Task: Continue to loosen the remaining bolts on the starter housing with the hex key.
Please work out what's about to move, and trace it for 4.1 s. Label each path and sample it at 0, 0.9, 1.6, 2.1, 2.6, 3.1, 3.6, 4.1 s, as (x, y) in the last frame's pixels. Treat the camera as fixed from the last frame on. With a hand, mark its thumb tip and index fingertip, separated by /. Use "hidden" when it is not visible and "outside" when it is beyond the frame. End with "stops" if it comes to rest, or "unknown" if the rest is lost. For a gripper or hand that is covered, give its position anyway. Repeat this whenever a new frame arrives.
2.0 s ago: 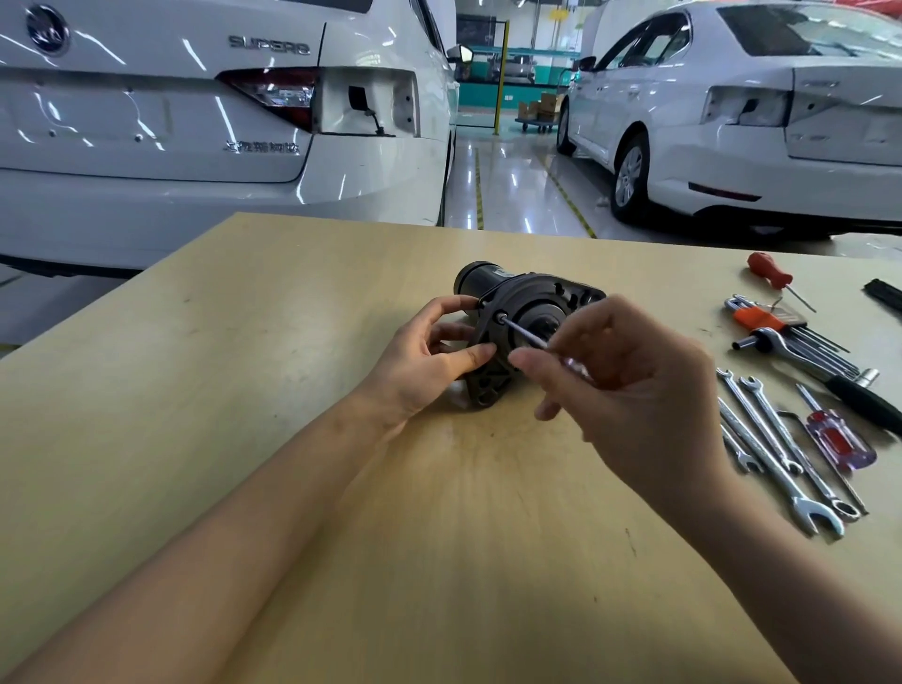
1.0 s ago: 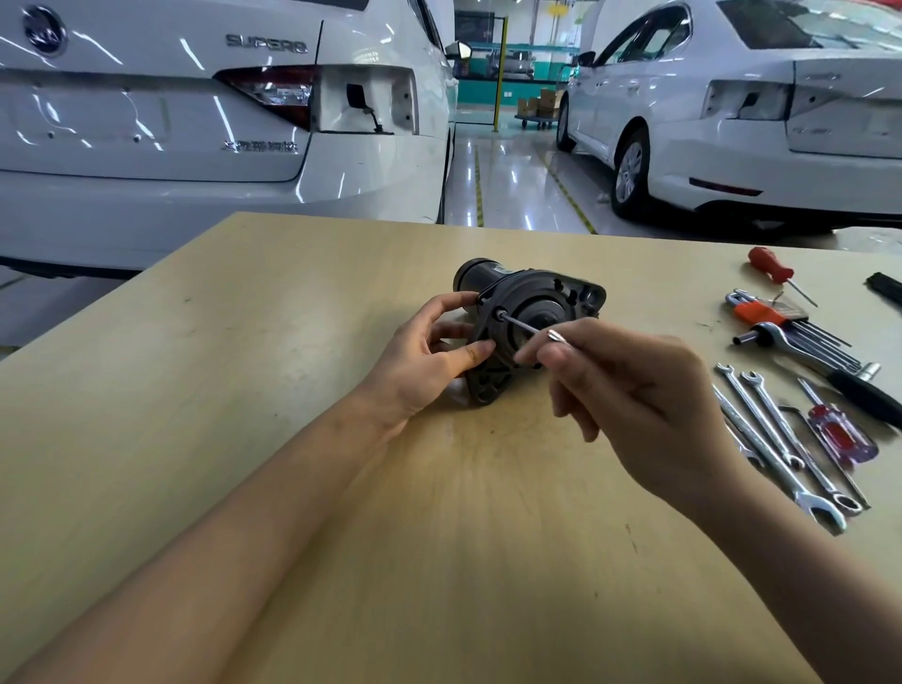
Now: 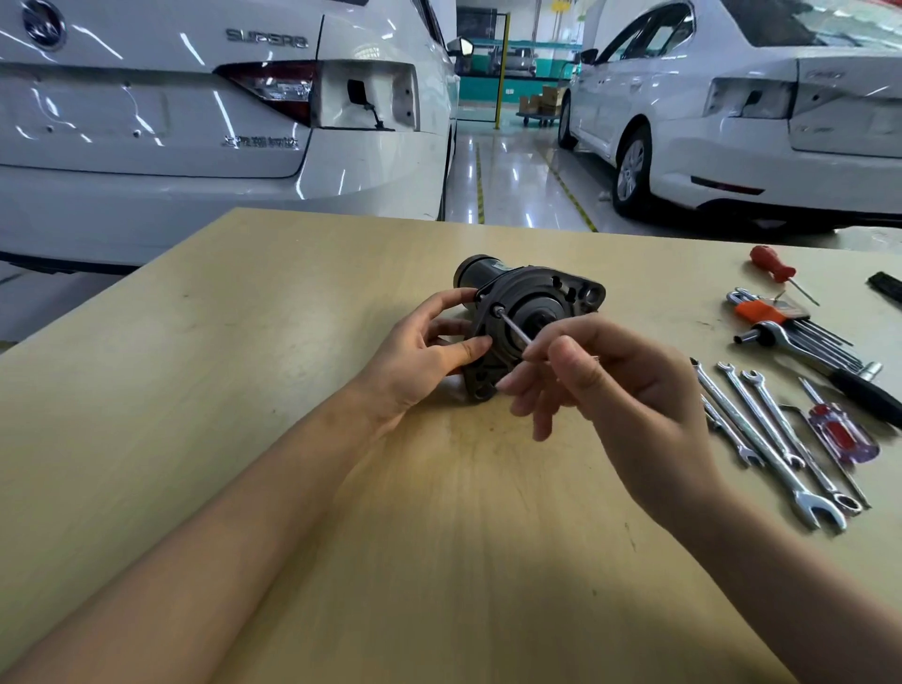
silver L-shaped hex key: (524, 337) (539, 338) (537, 335) (552, 331) (552, 337) (526, 331) (541, 342) (529, 352)
right hand: (549, 347)/(524, 362) (524, 384)/(541, 375) (538, 362)/(541, 349) (611, 299)/(572, 352) (535, 383)/(528, 350) (569, 345)/(517, 335) (571, 331)/(560, 390) (528, 417)/(493, 388)

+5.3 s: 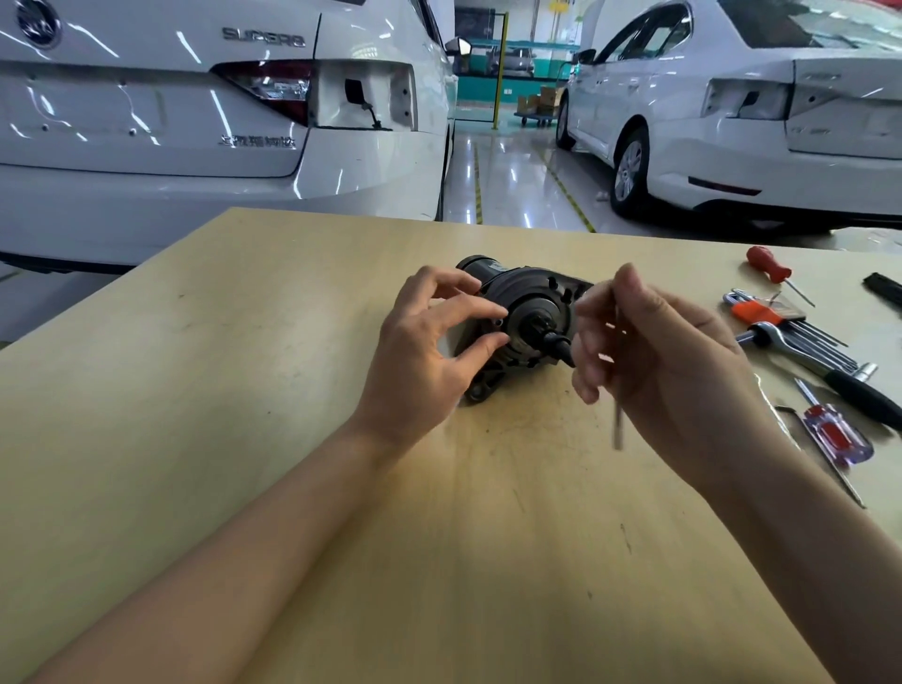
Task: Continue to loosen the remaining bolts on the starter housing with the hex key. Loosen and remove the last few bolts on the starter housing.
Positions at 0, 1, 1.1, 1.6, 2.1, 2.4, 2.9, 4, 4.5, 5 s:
black starter motor: (521, 315) (516, 290) (516, 290) (524, 315) (522, 315) (520, 315) (515, 313) (518, 340) (494, 348) (490, 317)
silver L-shaped hex key: (617, 412) (646, 418) (723, 247) (688, 369) (689, 375) (652, 326) (633, 323) (516, 257) (468, 267) (614, 278)
steel housing bolt: (502, 323) (618, 327) (676, 300) hidden hidden hidden hidden (697, 417) stops
left hand: (497, 331)/(496, 304) (561, 345)/(577, 318) (517, 320)/(549, 284) (479, 334)/(494, 284) (481, 341)/(479, 296) (485, 348)/(482, 300) (465, 338)/(472, 287) (442, 313)/(470, 278) (481, 325)/(471, 297) (464, 327)/(446, 311)
right hand: (622, 275)/(578, 314) (619, 275)/(610, 321) (693, 248)/(682, 304) (664, 398)/(700, 414) (684, 403)/(682, 402) (640, 334)/(660, 358) (603, 316)/(596, 334) (495, 271)/(518, 280) (436, 282)/(457, 274) (606, 291)/(582, 302)

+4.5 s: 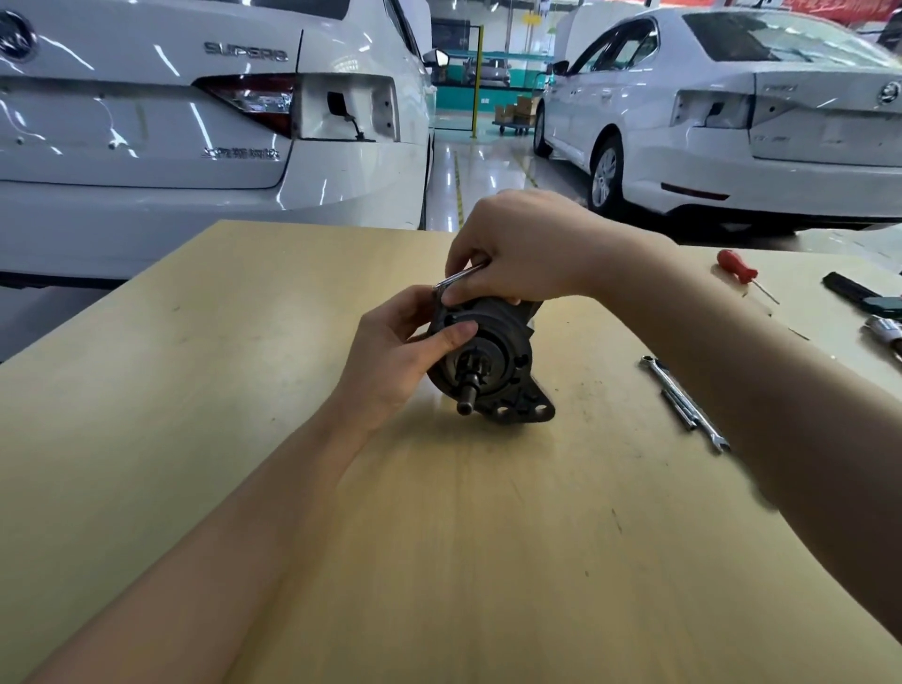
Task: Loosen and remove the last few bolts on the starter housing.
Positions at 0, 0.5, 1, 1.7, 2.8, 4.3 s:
black starter motor: (489, 350) (483, 321) (434, 313) (469, 317) (512, 328) (507, 308)
silver L-shaped hex key: (462, 275) (597, 282) (545, 327) (521, 321) (544, 339) (403, 350)
left hand: (476, 329)/(466, 303) (459, 331)/(441, 317) (424, 313)/(378, 304) (448, 350)/(434, 288) (519, 337)/(511, 299) (389, 319)/(395, 283)
right hand: (433, 289)/(451, 282) (590, 294)/(568, 305) (562, 344)/(559, 351) (551, 339)/(533, 331) (564, 345)/(569, 337) (431, 340)/(406, 340)

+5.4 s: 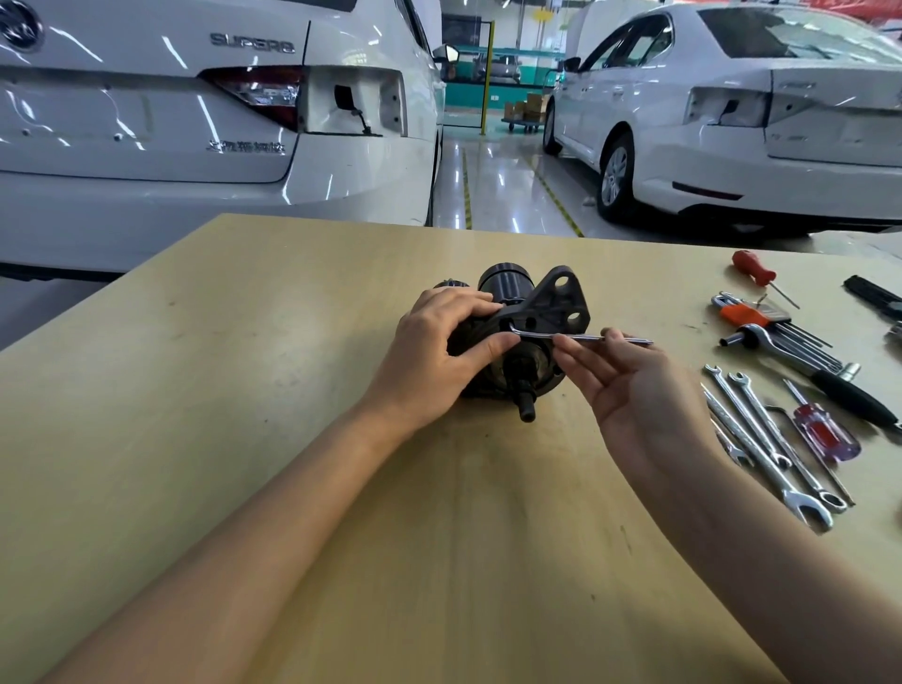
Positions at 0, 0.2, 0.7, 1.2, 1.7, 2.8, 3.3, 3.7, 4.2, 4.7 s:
black starter motor: (510, 331) (510, 333) (509, 334) (492, 339) (506, 306) (508, 332) (479, 338) (488, 333) (508, 332) (508, 332)
silver L-shaped hex key: (578, 337) (575, 345) (584, 325) (506, 250) (416, 331) (579, 331) (473, 250) (493, 260) (578, 335) (577, 339)
left hand: (512, 336)/(499, 306) (513, 335)/(499, 307) (510, 331)/(501, 307) (498, 334)/(498, 310) (408, 298)/(421, 280) (513, 338)/(498, 304) (506, 359)/(499, 320) (511, 358)/(501, 317) (519, 339)/(505, 297) (516, 334)/(502, 297)
right hand: (598, 336)/(605, 332) (595, 346)/(604, 341) (594, 316)/(602, 317) (507, 270)/(491, 238) (464, 343)/(440, 336) (592, 318)/(581, 323) (487, 279)/(471, 264) (506, 301)/(482, 285) (581, 331)/(585, 329) (577, 336)/(581, 330)

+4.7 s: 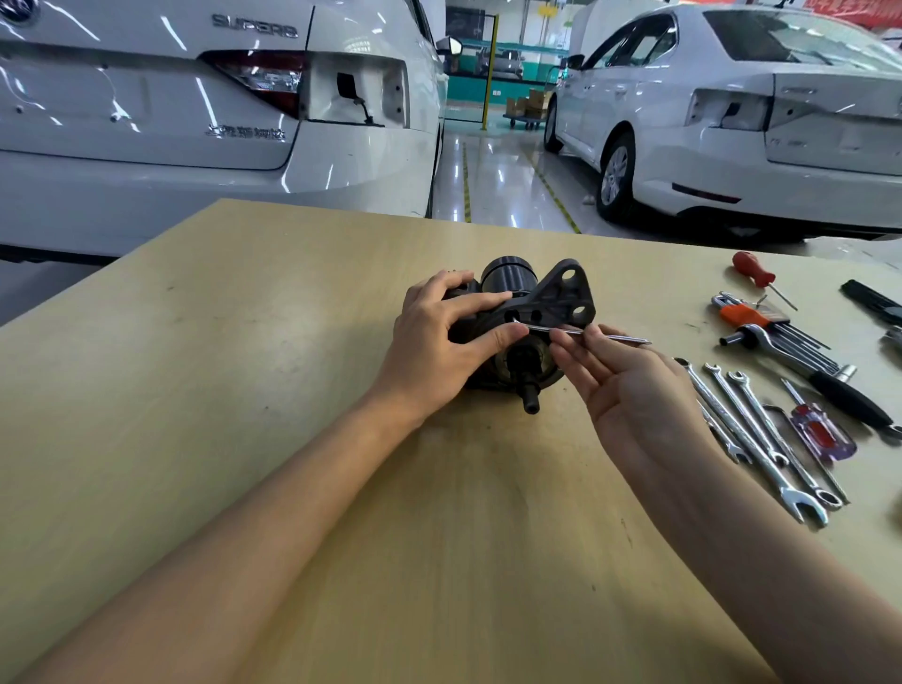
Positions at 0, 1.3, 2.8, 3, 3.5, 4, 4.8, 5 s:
silver L-shaped hex key: (582, 333) (580, 271) (544, 372) (541, 370) (540, 368) (537, 383) (525, 358) (512, 372)
left hand: (520, 326)/(507, 290) (524, 324)/(505, 291) (508, 338)/(503, 287) (510, 337)/(504, 289) (477, 306)/(490, 284) (522, 326)/(519, 360) (473, 284)/(480, 297) (484, 340)/(509, 289)
right hand: (581, 331)/(586, 324) (569, 268)/(582, 262) (530, 355)/(508, 365) (530, 354)/(506, 358) (531, 349)/(512, 355) (519, 348)/(515, 370) (519, 392)/(515, 385) (498, 421)/(496, 409)

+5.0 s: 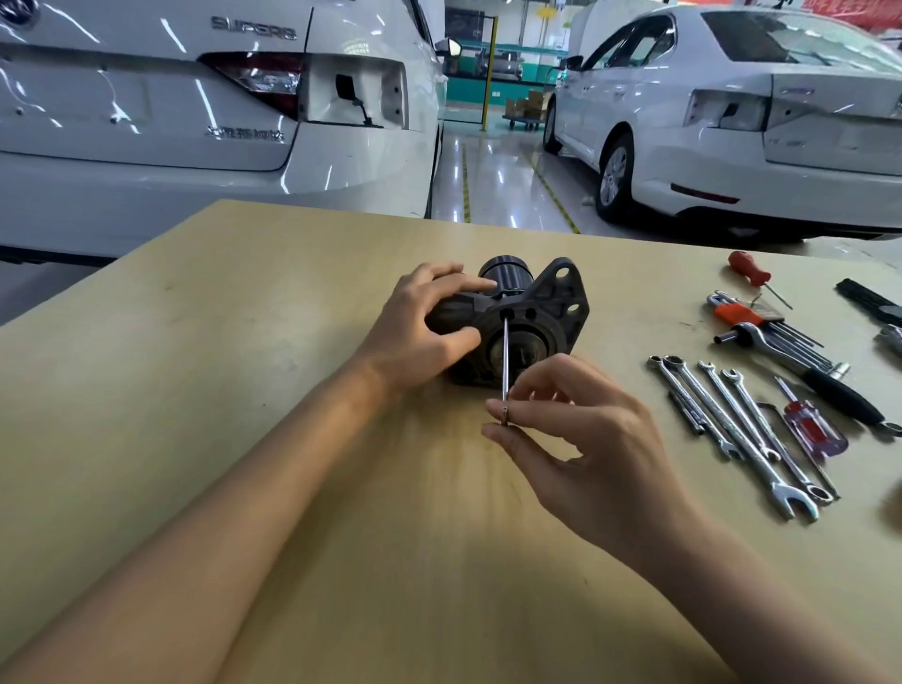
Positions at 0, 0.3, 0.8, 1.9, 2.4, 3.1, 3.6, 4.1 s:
silver L-shaped hex key: (506, 369) (516, 356) (513, 361) (539, 360) (550, 352) stops
left hand: (479, 339)/(503, 289) (505, 341)/(505, 286) (499, 333)/(502, 283) (507, 325)/(493, 285) stops
right hand: (491, 418)/(490, 406) (513, 405)/(512, 386) (524, 394)/(502, 397) (549, 402)/(542, 402) (564, 407)/(557, 392) (599, 371)/(576, 374) (580, 375)/(571, 376) (581, 387)/(578, 384)

